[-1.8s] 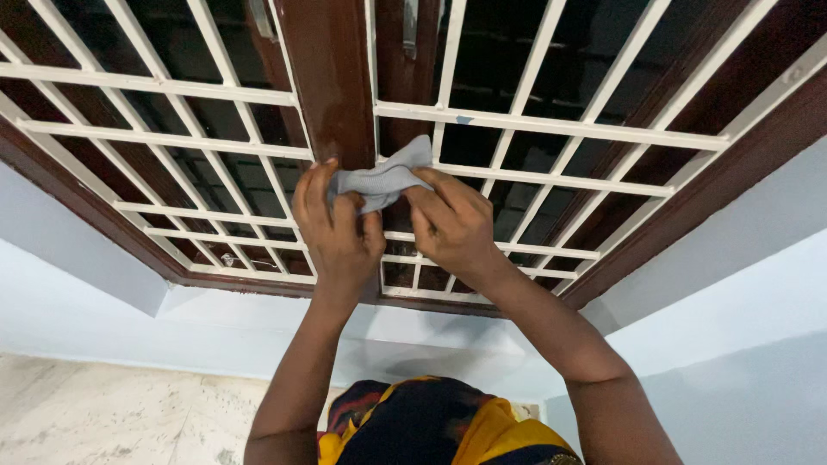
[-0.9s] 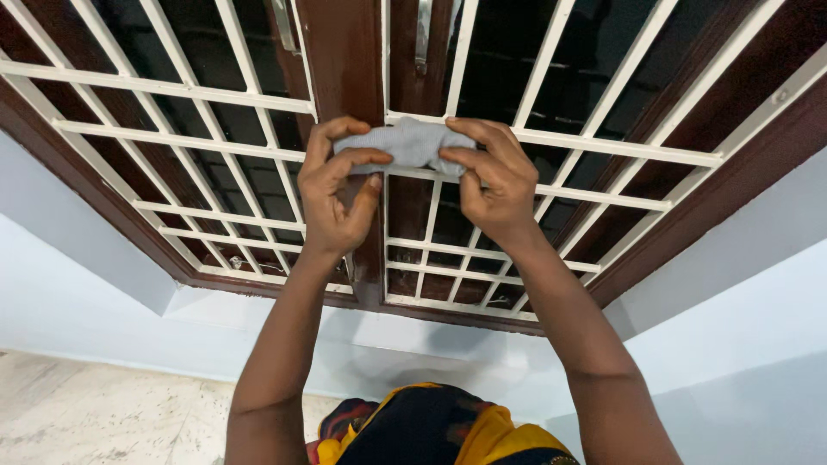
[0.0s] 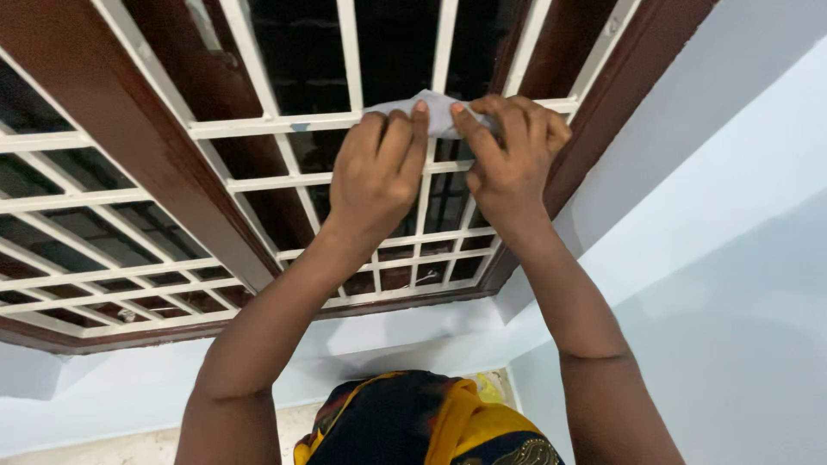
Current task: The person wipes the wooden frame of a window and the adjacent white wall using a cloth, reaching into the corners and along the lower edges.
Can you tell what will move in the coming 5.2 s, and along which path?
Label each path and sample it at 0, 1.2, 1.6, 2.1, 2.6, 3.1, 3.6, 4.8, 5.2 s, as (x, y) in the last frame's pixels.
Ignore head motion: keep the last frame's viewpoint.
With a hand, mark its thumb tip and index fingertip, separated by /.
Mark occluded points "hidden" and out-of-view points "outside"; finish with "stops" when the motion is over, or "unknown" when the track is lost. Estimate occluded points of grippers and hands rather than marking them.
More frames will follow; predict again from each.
light grey cloth: (434, 114) (620, 158) (570, 230) (516, 277) (509, 279) (454, 294) (397, 299) (283, 92) (310, 180)
left hand: (410, 141)/(418, 104) (632, 199)/(621, 193) (584, 270)/(577, 261) (521, 299)/(521, 286) (497, 298)/(497, 289) (446, 312)/(448, 303) (390, 319)/(392, 310) (275, 136)/(273, 99) (302, 215)/(298, 189)
right hand: (481, 134)/(457, 109) (591, 201)/(623, 185) (538, 274)/(548, 256) (508, 301)/(515, 281) (501, 298)/(508, 284) (451, 308)/(457, 296) (403, 317)/(399, 303) (322, 131)/(290, 114) (331, 209)/(317, 196)

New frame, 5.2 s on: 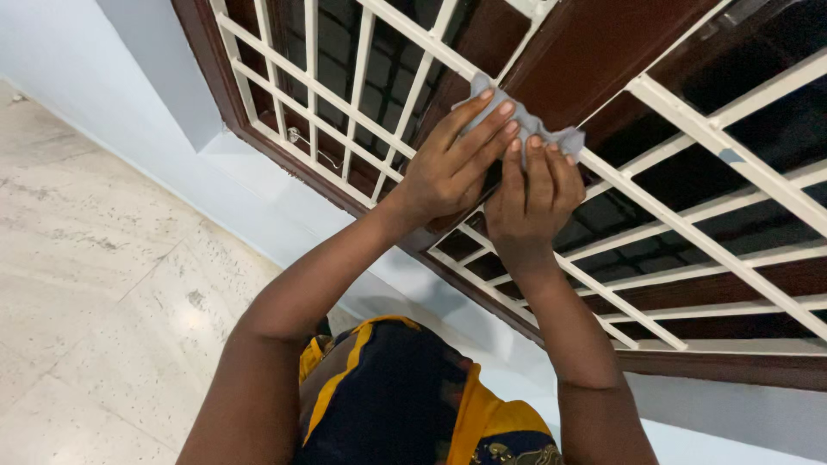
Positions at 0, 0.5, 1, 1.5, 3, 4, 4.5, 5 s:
light grey cloth: (523, 121) (429, 204) (392, 242) (432, 269) (558, 274) (561, 295) (549, 294) (542, 290)
left hand: (490, 146)/(513, 121) (407, 219)/(421, 202) (379, 263)/(391, 244) (411, 283)/(432, 263) (547, 302)/(562, 285) (561, 295)/(561, 280) (546, 294)/(547, 285) (521, 295)/(525, 290)
right hand: (511, 159)/(514, 140) (427, 222)/(426, 213) (398, 265)/(396, 250) (431, 290)/(431, 276) (554, 299)/(558, 290) (575, 298)/(579, 285) (555, 302)/(559, 295) (538, 303)/(541, 301)

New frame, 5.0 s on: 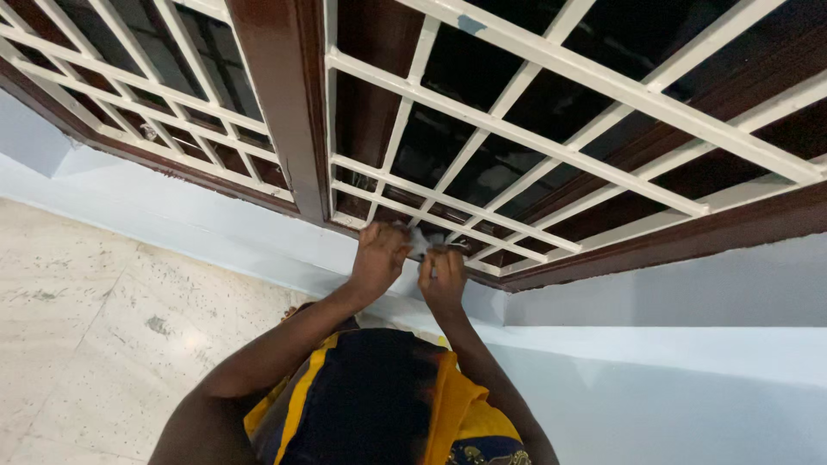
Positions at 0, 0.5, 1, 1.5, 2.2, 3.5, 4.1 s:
light grey cloth: (426, 240) (393, 227) (416, 234) (385, 235) (366, 230) (340, 200) (441, 218)
left hand: (405, 252)/(405, 246) (392, 245)/(394, 241) (404, 243)/(405, 232) (372, 249)/(371, 246) (352, 244)/(352, 236) (314, 222)/(323, 193) (415, 233)/(430, 213)
right hand: (429, 255)/(429, 251) (417, 242)/(421, 236) (420, 242)/(422, 238) (391, 248)/(391, 245) (370, 245)/(370, 241) (341, 220)/(341, 206) (453, 251)/(450, 223)

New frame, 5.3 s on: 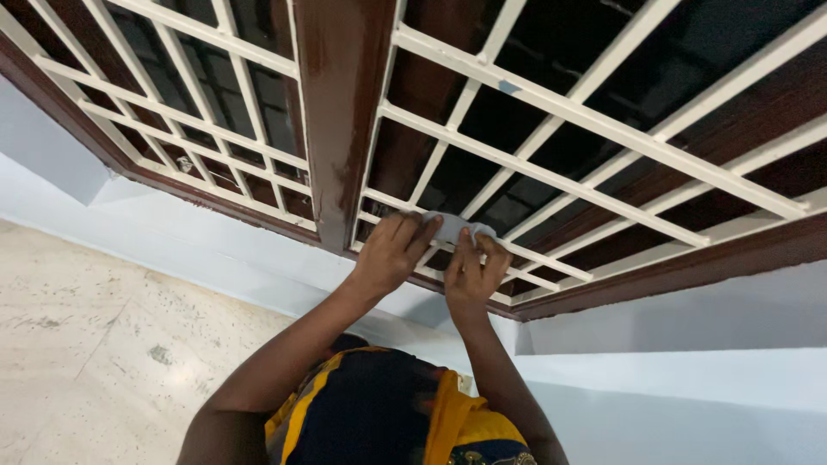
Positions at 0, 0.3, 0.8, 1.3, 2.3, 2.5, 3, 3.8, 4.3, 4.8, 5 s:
light grey cloth: (454, 229) (368, 220) (352, 231) (385, 230) (435, 240) (443, 220) (467, 265) (515, 276) (519, 282) (542, 278) (540, 295)
left hand: (422, 243)/(438, 216) (350, 235)/(358, 209) (338, 245)/(343, 223) (370, 241)/(370, 224) (418, 253)/(420, 235) (422, 248)/(425, 220) (441, 278)/(447, 266) (486, 291)/(492, 278) (491, 298)/(493, 285) (505, 295)/(516, 279) (514, 309)/(524, 291)
right hand: (463, 243)/(466, 231) (386, 236)/(382, 222) (362, 243)/(361, 231) (391, 247)/(396, 235) (434, 264)/(443, 251) (433, 245)/(441, 231) (462, 284)/(461, 284) (491, 297)/(499, 296) (507, 299)/(512, 298) (526, 296)/(538, 283) (524, 309)/(537, 307)

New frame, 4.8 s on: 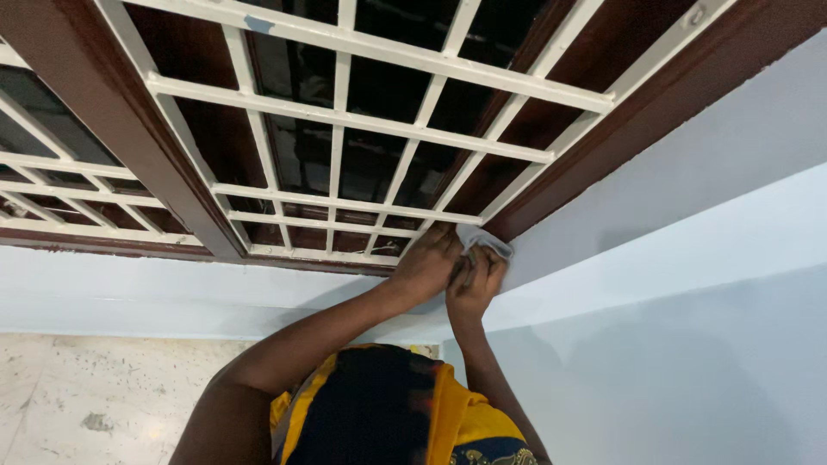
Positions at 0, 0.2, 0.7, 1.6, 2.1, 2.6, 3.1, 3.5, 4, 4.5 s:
light grey cloth: (479, 240) (480, 257) (441, 222) (356, 134) (343, 167) (403, 137) (394, 175) (436, 195) (430, 186) (497, 173)
left hand: (449, 264)/(456, 246) (459, 276)/(464, 256) (404, 242)/(416, 217) (336, 163)/(331, 136) (330, 194)/(330, 170) (386, 172)/(368, 137) (382, 207)/(380, 193) (421, 229)/(408, 193) (413, 214)/(417, 182) (460, 207)/(462, 173)
right hand: (468, 261)/(475, 246) (468, 274)/(479, 269) (439, 233)/(444, 224) (355, 161)/(361, 148) (346, 187)/(348, 175) (403, 167)/(411, 158) (395, 200)/(399, 192) (429, 219)/(442, 211) (424, 207)/(434, 199) (482, 197)/(500, 188)

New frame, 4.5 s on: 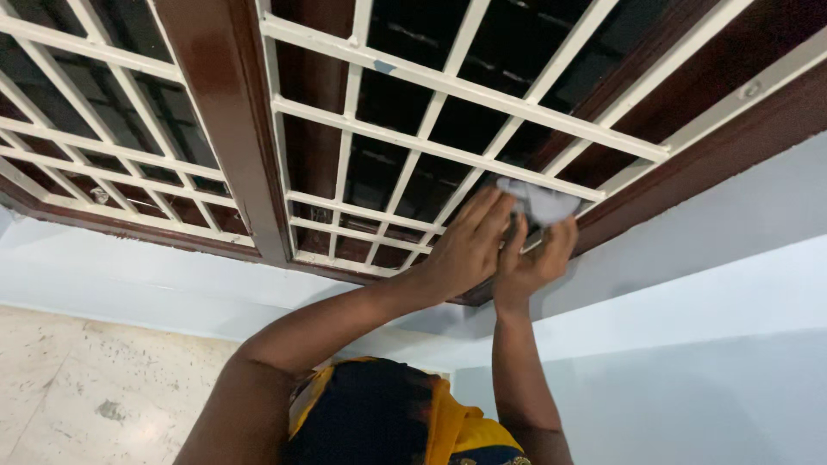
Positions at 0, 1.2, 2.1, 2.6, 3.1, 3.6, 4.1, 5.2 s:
light grey cloth: (540, 201) (532, 230) (430, 153) (314, 52) (551, 90) (546, 134) (522, 140) (426, 104)
left hand: (501, 231)/(507, 199) (515, 264)/(526, 243) (398, 192)/(418, 158) (302, 113)/(308, 70) (505, 136)/(537, 96) (529, 173)/(534, 137) (491, 185)/(505, 150) (399, 136)/(395, 108)
right hand: (523, 224)/(542, 216) (535, 252)/(538, 246) (437, 172)/(451, 154) (369, 100)/(360, 59) (565, 148)/(573, 105) (548, 162)/(550, 139) (534, 172)/(542, 149) (433, 144)/(442, 111)

